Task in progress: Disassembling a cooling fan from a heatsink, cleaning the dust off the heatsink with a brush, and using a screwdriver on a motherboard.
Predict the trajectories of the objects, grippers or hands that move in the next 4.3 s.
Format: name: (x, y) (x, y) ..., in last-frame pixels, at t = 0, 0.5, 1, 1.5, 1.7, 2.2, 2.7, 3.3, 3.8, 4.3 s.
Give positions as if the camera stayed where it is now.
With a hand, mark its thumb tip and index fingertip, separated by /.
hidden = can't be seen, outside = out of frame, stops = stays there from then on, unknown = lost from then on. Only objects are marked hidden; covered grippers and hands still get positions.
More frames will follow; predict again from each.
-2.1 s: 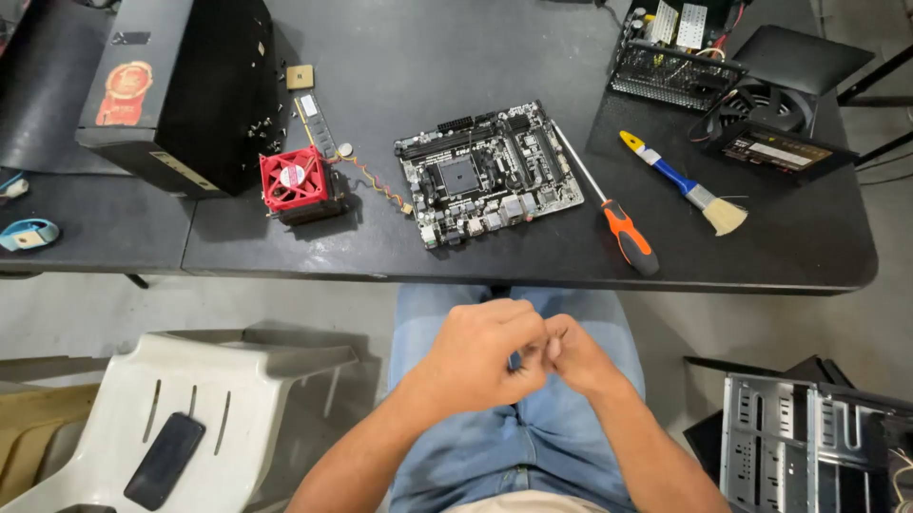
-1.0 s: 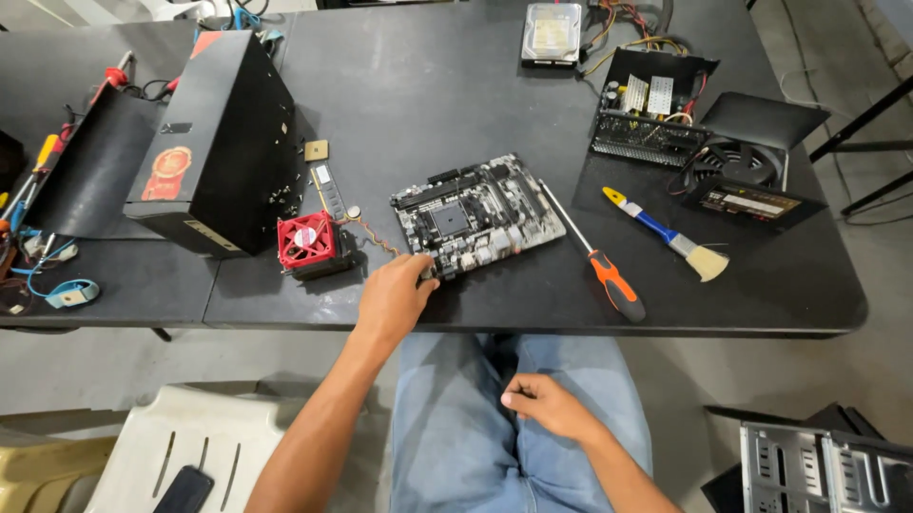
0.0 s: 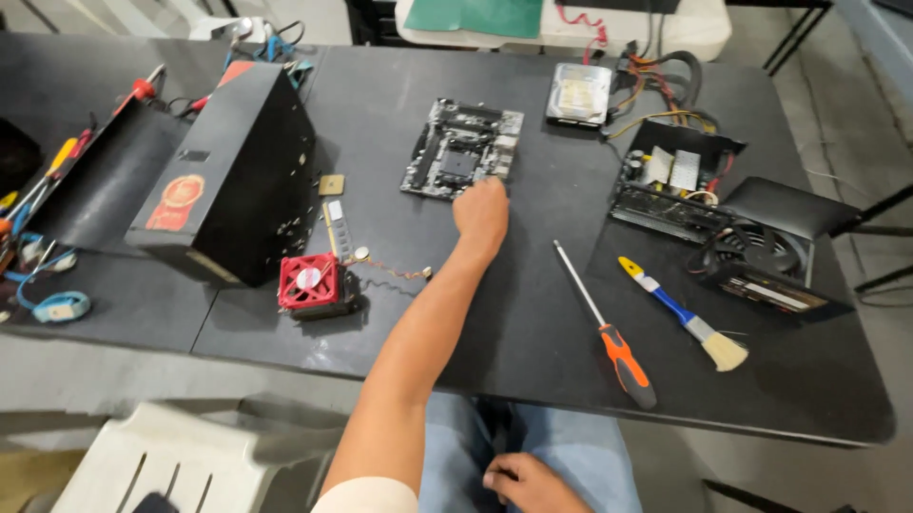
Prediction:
red cooling fan: (308, 281) (307, 278) (362, 277) (469, 294) (468, 293) (468, 288) (470, 290) (475, 293) (475, 294) (481, 303)
finned metal heatsink: (327, 304) (337, 288) (374, 303) (473, 321) (477, 323) (470, 320) (478, 320) (486, 323) (486, 324) (491, 332)
left hand: (504, 199)/(495, 195) (350, 277)/(274, 263) (385, 311)/(335, 271) (487, 354)/(459, 283) (470, 325)/(456, 282) (457, 307)/(441, 276) (459, 307)/(443, 281) (459, 309)/(447, 280) (457, 311)/(446, 284) (479, 342)/(451, 287)
right hand: (486, 478)/(489, 488) (491, 483)/(485, 484) (490, 483)/(485, 489) (503, 459)/(498, 463) (508, 369)/(507, 351) (479, 335)/(499, 305) (486, 338)/(503, 299) (511, 316)/(510, 301) (513, 318)/(513, 303) (537, 308)/(521, 299)

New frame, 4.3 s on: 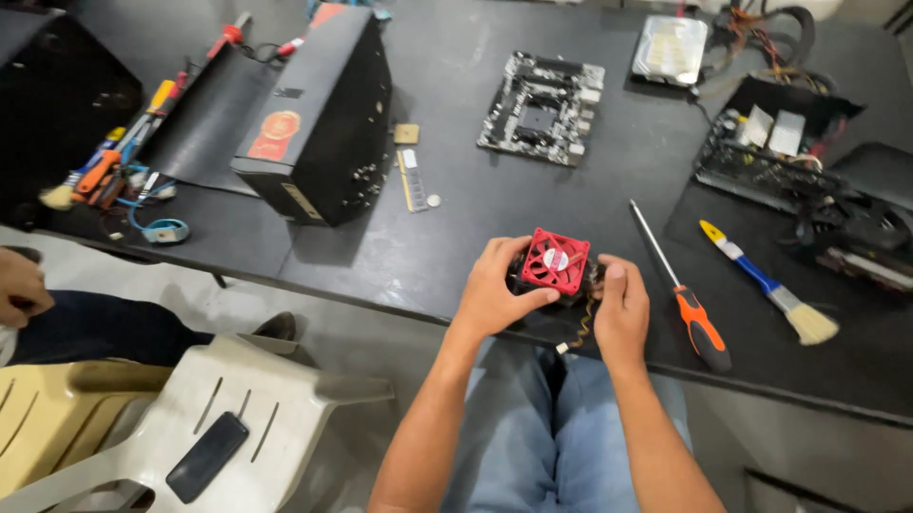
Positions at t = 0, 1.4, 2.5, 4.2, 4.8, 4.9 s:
finned metal heatsink: (559, 292) (543, 283) (557, 302) (558, 295) (565, 300) (566, 302)
orange and black screwdriver: (683, 295) (683, 295) (683, 295) (683, 295) (691, 305) (693, 323)
left hand: (558, 295)/(533, 239) (533, 257)/(516, 248) (519, 289)/(526, 267) (564, 303)/(538, 231) (563, 328)/(538, 231) (565, 329)/(540, 230)
right hand: (619, 267)/(600, 258) (589, 285)/(594, 260) (605, 277)/(606, 261) unknown

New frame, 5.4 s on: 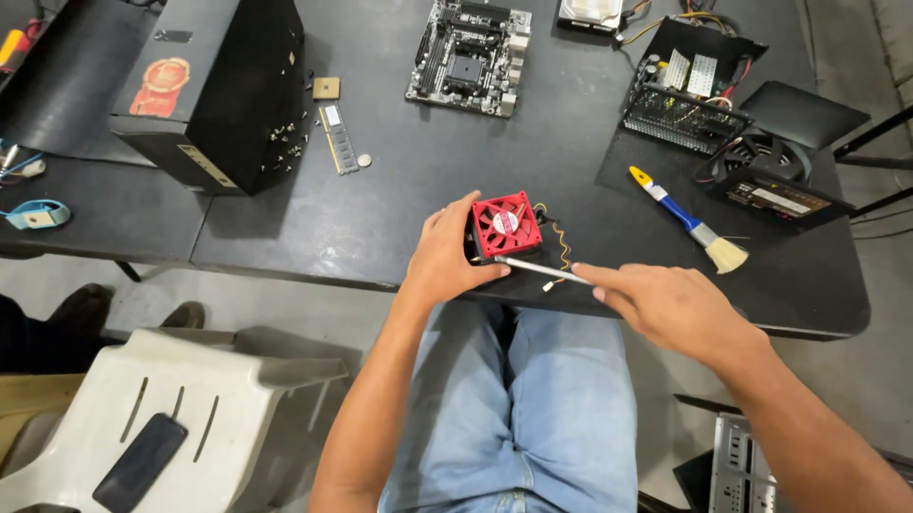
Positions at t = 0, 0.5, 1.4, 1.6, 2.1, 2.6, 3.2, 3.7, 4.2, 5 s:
red cooling fan: (505, 224) (503, 224) (501, 225) (500, 225) (503, 226) (503, 225) (497, 212) (494, 216) (410, 128) (413, 167)
orange and black screwdriver: (616, 288) (644, 249) (652, 186) (679, 217) (704, 237) (692, 248) (651, 295) (639, 246) stops
left hand: (504, 278)/(477, 194) (503, 271)/(484, 205) (500, 278)/(481, 204) (499, 277)/(481, 203) (506, 264)/(483, 206) (507, 266)/(483, 207) (501, 249)/(477, 208) (491, 250)/(474, 197) (425, 142)/(389, 147) (506, 279)/(483, 211)
right hand: (608, 290)/(573, 267) (591, 257)/(573, 254) (567, 241)/(563, 250) (602, 253)/(615, 267) (613, 251)/(597, 251) (594, 248)/(605, 259) (601, 316)/(615, 331) (627, 224)/(620, 198) (619, 221)/(618, 199) (619, 224)/(618, 201)

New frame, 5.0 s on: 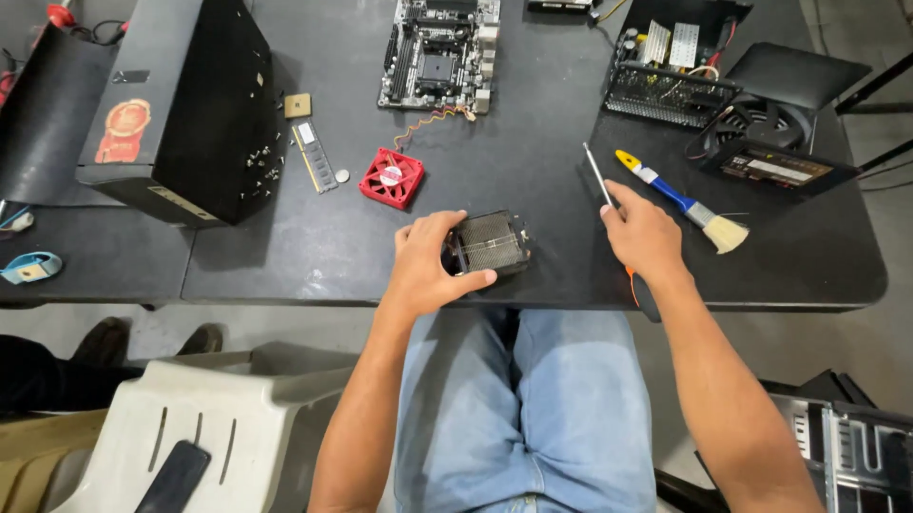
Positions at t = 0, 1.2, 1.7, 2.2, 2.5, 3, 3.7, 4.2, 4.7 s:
finned metal heatsink: (489, 245) (505, 234) (517, 227) (447, 213) (449, 217) (437, 221) (461, 225) (468, 228) (474, 221)
orange and black screwdriver: (622, 237) (621, 233) (620, 231) (620, 233) (614, 201) stops
blue and yellow paintbrush: (682, 201) (682, 201) (682, 201) (682, 201) (682, 201) (674, 203) (563, 259) (556, 251) (567, 251)
left hand: (494, 284)/(464, 216) (525, 265)/(503, 208) (530, 266)/(503, 207) (404, 194)/(451, 159) (401, 197)/(443, 176) (374, 201)/(436, 183) (416, 204)/(444, 179) (423, 202)/(453, 182) (427, 198)/(455, 179)
right hand: (608, 212)/(605, 188) (607, 211)/(605, 187) (606, 212)/(606, 187) (603, 210)/(602, 187) (603, 173)/(602, 154) (675, 219)/(692, 193) (514, 257)/(512, 257) (497, 254)/(502, 267) (507, 243)/(493, 253)

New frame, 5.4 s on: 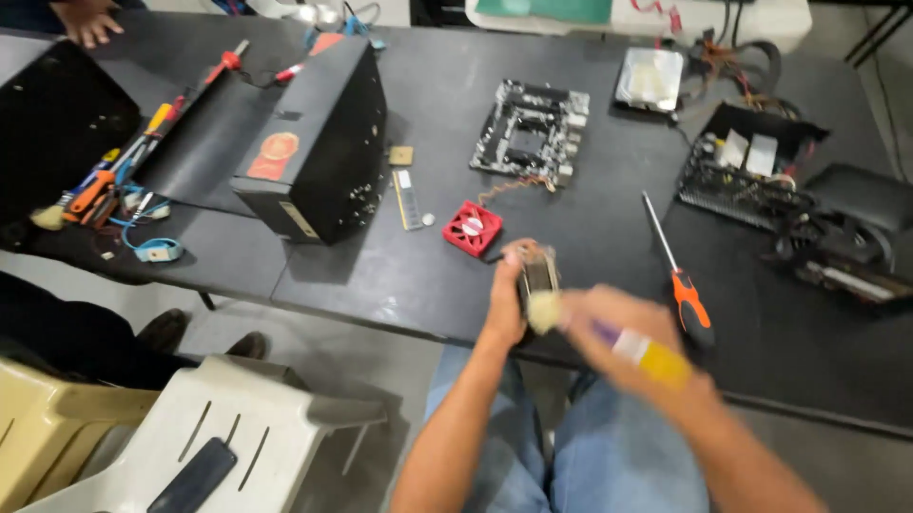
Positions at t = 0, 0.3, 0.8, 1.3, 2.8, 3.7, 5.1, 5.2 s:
finned metal heatsink: (538, 281) (536, 284) (538, 293) (544, 298) outside (477, 465) outside outside
blue and yellow paintbrush: (606, 333) (629, 312) (672, 303) (664, 310) outside outside (573, 500) (585, 481)
left hand: (513, 255)/(534, 247) (489, 248)/(526, 251) (518, 265)/(557, 250) (531, 284)/(549, 256) outside/(489, 422) (380, 492)/(491, 398) outside/(392, 483) outside/(402, 482)
right hand: (564, 327)/(567, 325) (584, 292)/(575, 273) (604, 305)/(596, 295) (607, 300)/(602, 282) outside outside/(576, 500) (523, 472)/(533, 426) (548, 434)/(550, 405)

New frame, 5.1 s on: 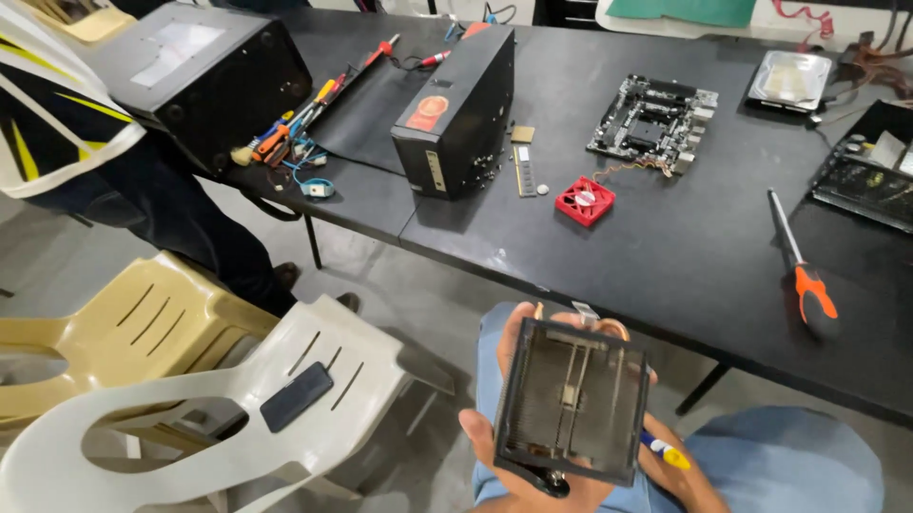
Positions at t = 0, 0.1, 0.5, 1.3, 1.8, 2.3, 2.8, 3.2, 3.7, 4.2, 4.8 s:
finned metal heatsink: (573, 402) (579, 405) (605, 356) (622, 384) (626, 389) (632, 388) (638, 389) (630, 383) (616, 380) (618, 381) (626, 382)
blue and yellow paintbrush: (651, 440) (661, 443) (752, 448) (773, 464) (768, 463) (784, 442) (789, 430) (755, 456) (766, 480) (769, 434) (784, 434)
left hand: (466, 416)/(527, 312) (474, 409)/(536, 311) (537, 345)/(584, 300) (565, 346)/(619, 320) (571, 340)/(626, 323) (571, 338)/(626, 325) (575, 338)/(632, 327) (573, 341)/(627, 324) (563, 347)/(614, 321) (564, 354)/(607, 319) (572, 359)/(615, 323)
right hand: (599, 417)/(614, 382) (625, 401)/(631, 378) (673, 419)/(669, 387) (675, 437)/(660, 416) (678, 448)/(649, 419) (687, 420)/(664, 396) (694, 404)/(670, 379) (691, 446)/(661, 425) (694, 448)/(661, 415) (687, 418)/(671, 390) (699, 412)/(674, 382)

